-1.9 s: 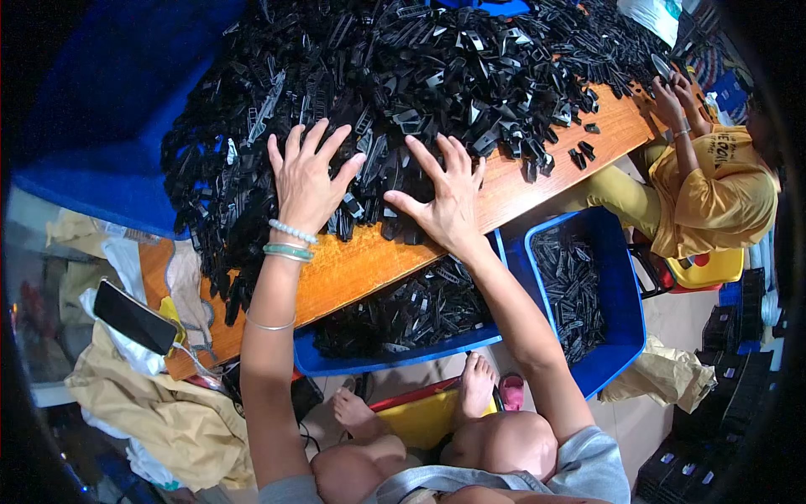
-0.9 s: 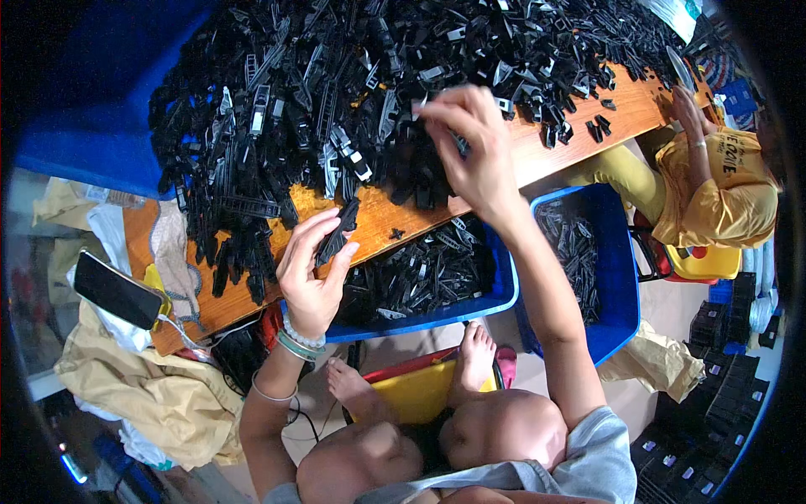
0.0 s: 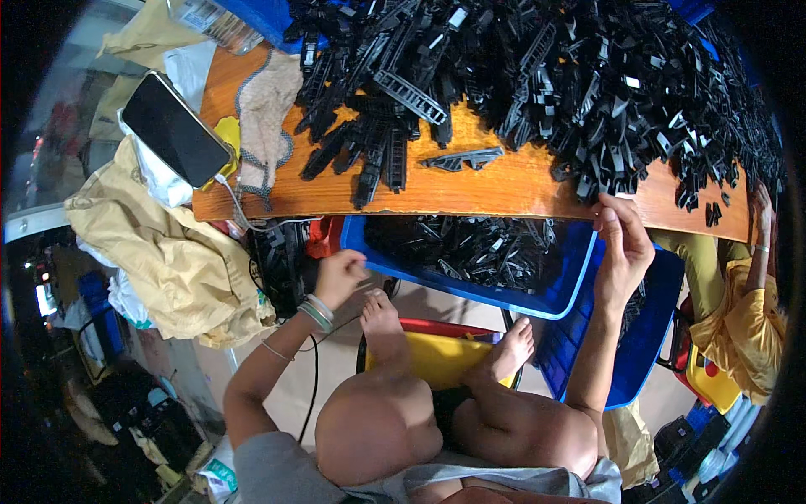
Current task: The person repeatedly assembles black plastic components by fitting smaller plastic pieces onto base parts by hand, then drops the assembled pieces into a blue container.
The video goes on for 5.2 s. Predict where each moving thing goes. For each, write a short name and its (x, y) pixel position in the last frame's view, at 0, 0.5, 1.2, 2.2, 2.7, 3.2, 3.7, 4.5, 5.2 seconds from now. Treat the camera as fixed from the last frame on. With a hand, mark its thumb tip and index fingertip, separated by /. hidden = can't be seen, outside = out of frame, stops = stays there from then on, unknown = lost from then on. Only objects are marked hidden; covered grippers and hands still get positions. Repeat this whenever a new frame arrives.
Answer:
long black plastic base: (461, 159) (461, 159) (516, 185) (498, 202) (494, 213) hidden hidden hidden hidden
small black plastic cap: (597, 209) (603, 211) hidden (524, 211) (508, 218) hidden hidden hidden hidden
long black plastic base: hidden hidden hidden hidden hidden (484, 144) (509, 188) hidden hidden
small black plastic cap: hidden hidden hidden (528, 174) (528, 174) (524, 187) (535, 198) hidden hidden
black ladder-ribbed plastic base: (409, 96) (409, 96) (409, 96) (409, 96) (409, 96) (409, 96) (409, 96) (476, 143) (525, 185)
small black plastic cap: hidden hidden hidden hidden hidden hidden hidden (585, 203) (547, 186)
left hand: (356, 268)/(362, 260) (353, 254)/(360, 252) (497, 206)/(504, 181) (474, 205)/(480, 187) (488, 212)/(489, 182) (483, 171)/(479, 156) (491, 193)/(509, 161) (405, 126)/(428, 96) (494, 198)/(501, 170)
right hand: (601, 209)/(598, 194) (621, 204)/(613, 188) (573, 192)/(587, 178) (526, 225)/(535, 197) (515, 227)/(519, 195) (519, 199)/(534, 178) (534, 214)/(550, 201) (563, 205)/(576, 194) (559, 194)/(553, 176)

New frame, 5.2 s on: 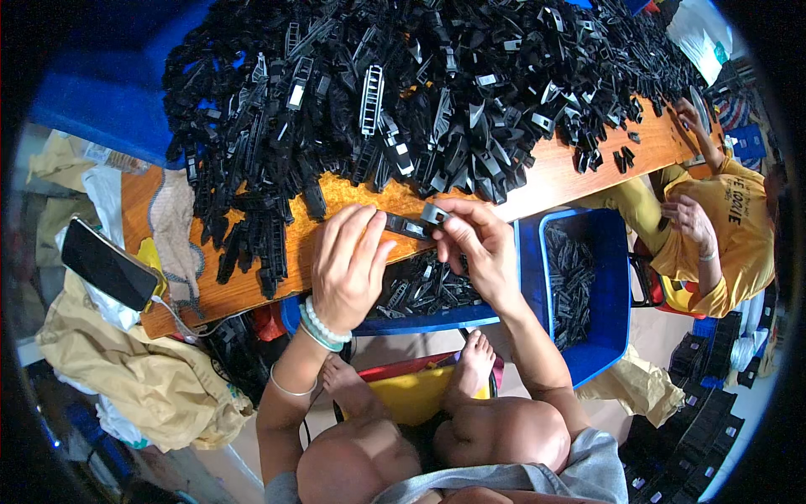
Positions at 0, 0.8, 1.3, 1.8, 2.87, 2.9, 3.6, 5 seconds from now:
small black plastic cap: (435, 214) (411, 228) hidden hidden hidden hidden hidden hidden
long black plastic base: (312, 195) (312, 195) (320, 190) (372, 246) (389, 242) (389, 240) hidden hidden
small black plastic cap: hidden hidden hidden (421, 202) (397, 217) (397, 217) (383, 218) (394, 245)
black ladder-ribbed plastic base: (371, 100) (371, 100) (371, 100) (371, 100) (371, 100) (371, 100) (372, 92) (375, 246)
left hand: (388, 244)/(383, 218) (386, 240)/(389, 216) (364, 234)/(348, 222) (354, 263)/(351, 240) (370, 252)/(372, 236) (370, 252)/(373, 236) (377, 106)/(352, 94) (366, 253)/(366, 238)
right hand: (447, 218)/(438, 202) (417, 247)/(419, 220) (453, 199)/(443, 175) (441, 210)/(427, 184) (422, 257)/(421, 230) (420, 255)/(417, 228) (392, 226)/(385, 197) (407, 264)/(403, 236)

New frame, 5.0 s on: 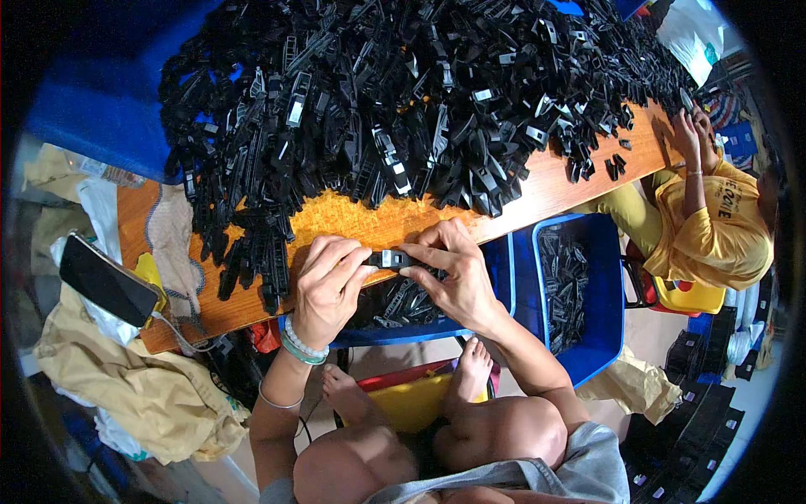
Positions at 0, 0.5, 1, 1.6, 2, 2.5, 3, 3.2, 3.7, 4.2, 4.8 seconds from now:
small black plastic cap: (393, 258) (411, 259) (400, 283) hidden hidden hidden hidden hidden hidden hidden hidden
black ladder-ribbed plastic base: (375, 260) (382, 260) (386, 284) hidden hidden hidden hidden hidden hidden hidden hidden
long black plastic base: hidden hidden hidden (372, 169) (381, 247) (376, 250) (373, 254) (382, 268) hidden hidden hidden
small black plastic cap: hidden hidden hidden (424, 225) (427, 212) (401, 246) (389, 251) (394, 267) hidden hidden hidden
long black plastic base: hidden hidden hidden hidden (374, 187) (374, 187) (374, 187) (374, 187) (388, 210) (405, 228) (400, 231)
left hand: (367, 267)/(366, 252) (363, 265)/(361, 251) (375, 263)/(368, 242) (374, 193)/(358, 202) (363, 259)/(356, 243) (363, 262)/(360, 243) (371, 262)/(368, 246) (379, 267)/(365, 237) (384, 235)/(376, 223) (402, 240)/(395, 213) (388, 241)/(397, 220)
right hand: (406, 276)/(402, 249) (421, 269)/(420, 246) (411, 286)/(409, 262) (429, 236)/(424, 209) (435, 221)/(429, 200) (411, 255)/(408, 231) (396, 262)/(392, 241) (403, 275)/(398, 254) (444, 217)/(452, 203) (435, 241)/(443, 220) (420, 248)/(425, 230)

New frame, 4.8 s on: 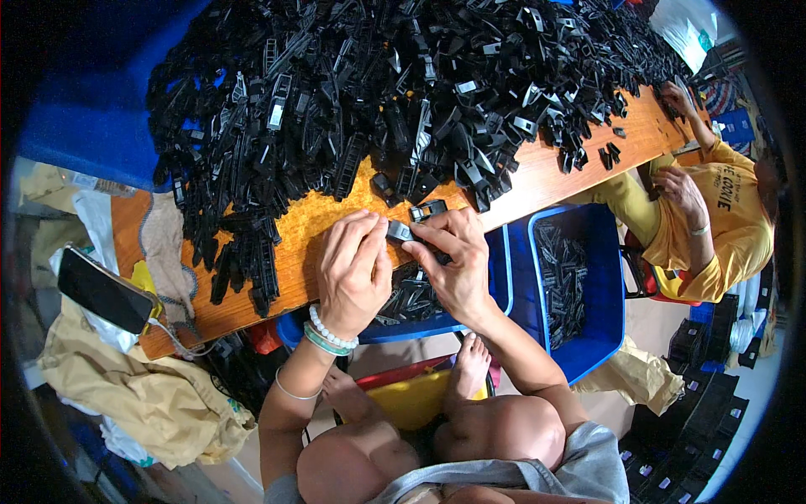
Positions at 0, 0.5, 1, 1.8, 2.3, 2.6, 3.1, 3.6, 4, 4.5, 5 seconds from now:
small black plastic cap: (428, 210) (409, 210) (410, 216) (404, 239) (393, 252) hidden hidden hidden hidden hidden hidden
long black plastic base: hidden hidden (347, 208) (378, 244) (370, 256) hidden hidden hidden hidden hidden hidden
long black plastic base: hidden hidden hidden hidden hidden hidden (349, 206) (382, 220) (373, 212) hidden hidden
small black plastic cap: hidden hidden hidden hidden hidden hidden (424, 205) (405, 231) (389, 222) hidden hidden
long black plastic base: hidden hidden hidden hidden hidden hidden hidden hidden hidden (228, 230) (358, 239)
small black plastic cap: hidden hidden hidden hidden hidden hidden hidden hidden hidden (431, 191) (463, 197)
left hand: (376, 239)/(384, 218) (350, 176)/(336, 178) (339, 214)/(327, 219) (367, 260)/(365, 237) (376, 247)/(358, 219) (326, 196)/(324, 175) (374, 253)/(375, 233) (370, 232)/(370, 207) (353, 239)/(370, 216) (230, 220)/(226, 207) (356, 254)/(356, 249)
right hand: (410, 245)/(414, 226) (420, 224)/(428, 194) (415, 225)/(420, 198) (411, 245)/(409, 227) (402, 261)/(396, 241) (418, 206)/(435, 177) (425, 221)/(430, 191) (412, 249)/(420, 231) (400, 239)/(403, 220) (418, 205)/(434, 183) (473, 197)/(458, 174)

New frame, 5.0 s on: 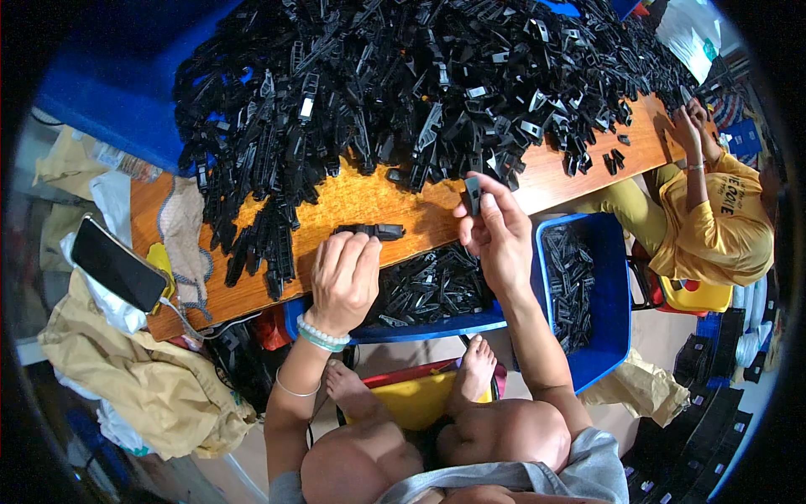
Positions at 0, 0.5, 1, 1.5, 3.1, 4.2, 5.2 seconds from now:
small black plastic cap: (474, 195) (398, 230) (381, 232) hidden hidden hidden hidden
left hand: (371, 246)/(371, 240) (355, 241)/(353, 227) (356, 241)/(358, 229) (306, 165)/(289, 172) (419, 183)/(404, 173) (366, 237)/(369, 207) (396, 194)/(402, 162)
right hand: (482, 194)/(469, 174) (408, 242)/(406, 216) (396, 247)/(390, 221) (406, 194)/(404, 180) (442, 233)/(448, 218) (417, 218)/(420, 190) (420, 251)/(427, 218)

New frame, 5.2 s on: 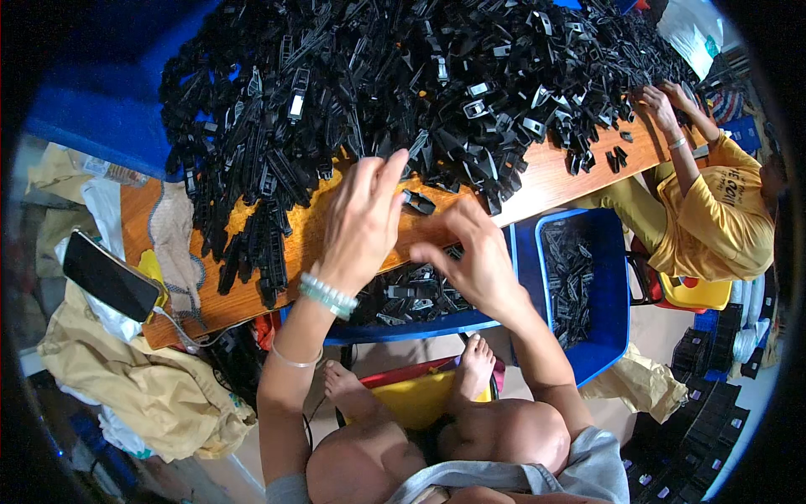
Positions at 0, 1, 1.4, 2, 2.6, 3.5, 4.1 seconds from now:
small black plastic cap: hidden (426, 234) (410, 244) hidden hidden hidden hidden
long black plastic base: hidden (273, 273) (273, 273) (277, 273) (309, 255) (367, 234) (377, 231)
small black plastic cap: (418, 202) (418, 202) (418, 202) (418, 202) (431, 227) (402, 237) (409, 242)
left hand: (390, 195)/(396, 162) (349, 256)/(356, 245) (352, 259)/(364, 250) (288, 271)/(275, 265) (305, 273)/(298, 264) (358, 250)/(350, 222) (358, 243)/(356, 221)
right hand: (416, 254)/(423, 220) (428, 248)/(424, 223) (421, 251)/(416, 231) (402, 250)/(405, 214) (439, 218)/(422, 205) (406, 250)/(407, 225) (415, 256)/(414, 231)

